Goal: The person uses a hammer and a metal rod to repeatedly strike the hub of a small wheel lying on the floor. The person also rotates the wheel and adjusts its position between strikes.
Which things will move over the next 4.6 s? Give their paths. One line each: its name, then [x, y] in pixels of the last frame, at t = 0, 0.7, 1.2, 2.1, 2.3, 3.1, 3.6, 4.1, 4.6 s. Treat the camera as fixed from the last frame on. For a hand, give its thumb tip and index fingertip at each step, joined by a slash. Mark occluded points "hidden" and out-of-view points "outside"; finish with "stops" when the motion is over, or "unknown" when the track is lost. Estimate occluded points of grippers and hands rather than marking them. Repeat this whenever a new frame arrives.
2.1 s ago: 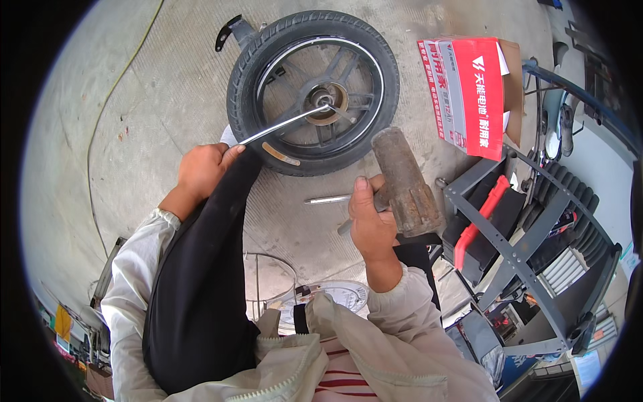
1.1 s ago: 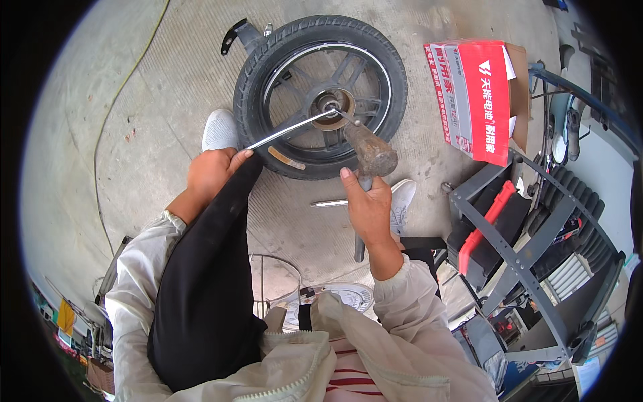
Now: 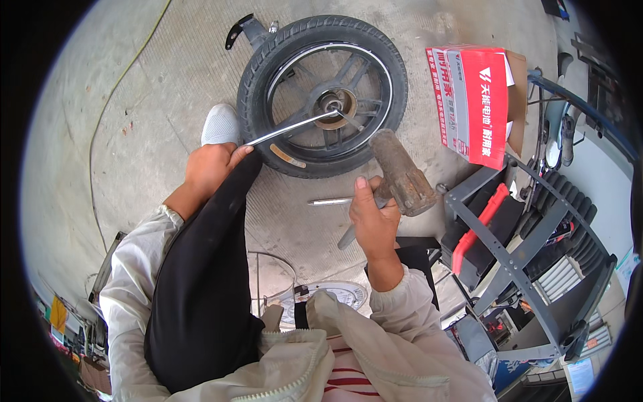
hammer with metal handle: [382, 195] [393, 199] [370, 182] [387, 197] [376, 187] [330, 244] [315, 246] stops
T-handle socket wrench: [290, 128] [291, 128] [291, 128] [290, 126] [287, 124] [181, 93] [179, 120] [183, 133] [185, 131]
small wheel with black tire: [325, 98] [325, 98] [325, 98] [325, 98] [325, 98] [325, 98] [327, 97] [333, 101] [355, 125]
left hand: [249, 148]/[229, 163] [249, 148]/[230, 162] [252, 150]/[231, 164] [248, 147]/[228, 161] [244, 146]/[226, 161] [169, 143]/[175, 165] [175, 156]/[181, 175] [179, 172]/[177, 179] [181, 171]/[179, 180]
right hand: [357, 176]/[363, 191] [367, 178]/[373, 199] [352, 170]/[360, 185] [356, 183]/[355, 194] [349, 169]/[348, 183] [320, 244]/[330, 244] [284, 172]/[300, 145] [311, 191]/[326, 154] [347, 200]/[353, 176]

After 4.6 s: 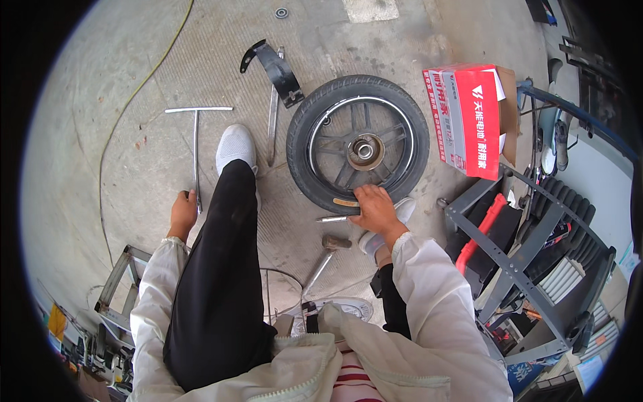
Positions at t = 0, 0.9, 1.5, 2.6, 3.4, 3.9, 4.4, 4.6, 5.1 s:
round steel bearing: [327, 121] [326, 124] [326, 127] [368, 148] stops
left hand: [192, 189]/[190, 198] [188, 191]/[186, 198] [191, 190]/[189, 200] [193, 189]/[191, 199] [192, 190]/[191, 199] [192, 189]/[191, 199] [192, 189]/[191, 198] [192, 189]/[191, 199] [206, 103]/[204, 94]
right hand: [353, 216]/[358, 194] [322, 144]/[323, 137] [322, 152]/[325, 137] [356, 174]/[366, 158] [354, 170]/[365, 157] [355, 169]/[367, 157] [358, 174]/[379, 151] [355, 173]/[374, 149] [378, 238]/[385, 208]

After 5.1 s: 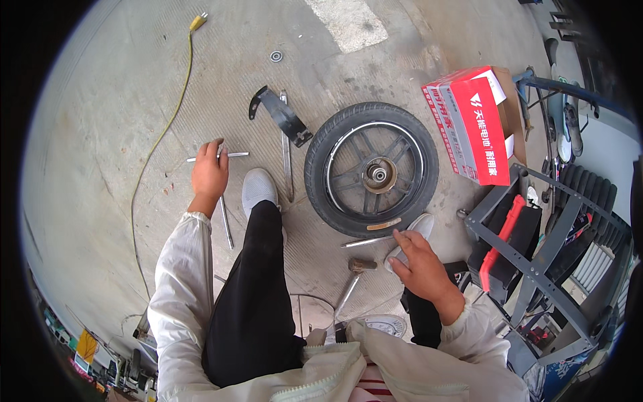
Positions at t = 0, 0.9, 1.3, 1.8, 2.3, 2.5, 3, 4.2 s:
round steel bearing: [276, 56] [271, 66] [268, 65] [278, 61] [290, 159] [289, 206] hidden [345, 289]
left hand: [224, 150]/[221, 141] [281, 76]/[272, 75] [273, 79]/[267, 74] [275, 72]/[286, 58] [299, 168]/[288, 160] [292, 201]/[273, 185] [470, 348]/[468, 331] [452, 383]/[456, 374]
right hand: [394, 261]/[399, 232] [440, 325]/[450, 289] [430, 334]/[443, 296] [425, 336]/[437, 297] [428, 348]/[445, 312] [419, 351]/[434, 326] [415, 298]/[420, 285] [346, 275]/[349, 278]

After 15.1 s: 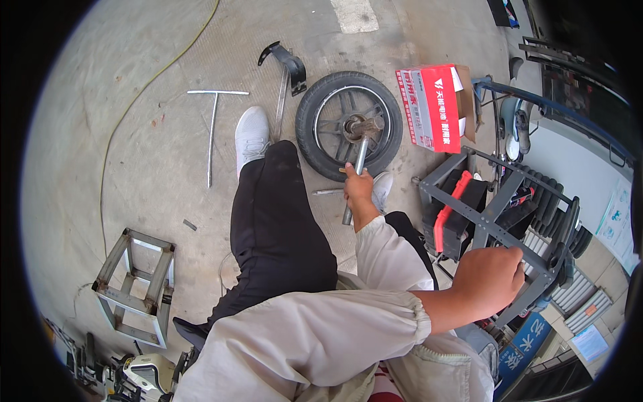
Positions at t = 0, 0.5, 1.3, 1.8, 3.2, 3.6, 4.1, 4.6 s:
hammer with metal handle: [361, 156] [360, 153] [362, 156] [359, 155] [344, 189] [303, 201] [310, 225] [317, 228]
left hand: [519, 264]/[509, 267] [518, 263]/[508, 265] [518, 265]/[509, 268] [518, 263]/[508, 265] [515, 259]/[505, 262] [510, 264]/[502, 267] [506, 260]/[498, 263] [507, 251]/[498, 254]
right hand: [346, 163]/[350, 172] [347, 160]/[350, 168] [346, 165]/[351, 173] [346, 164]/[350, 171] [335, 205]/[339, 216] [304, 241]/[310, 247] [319, 247]/[329, 245] [313, 173]/[326, 154]

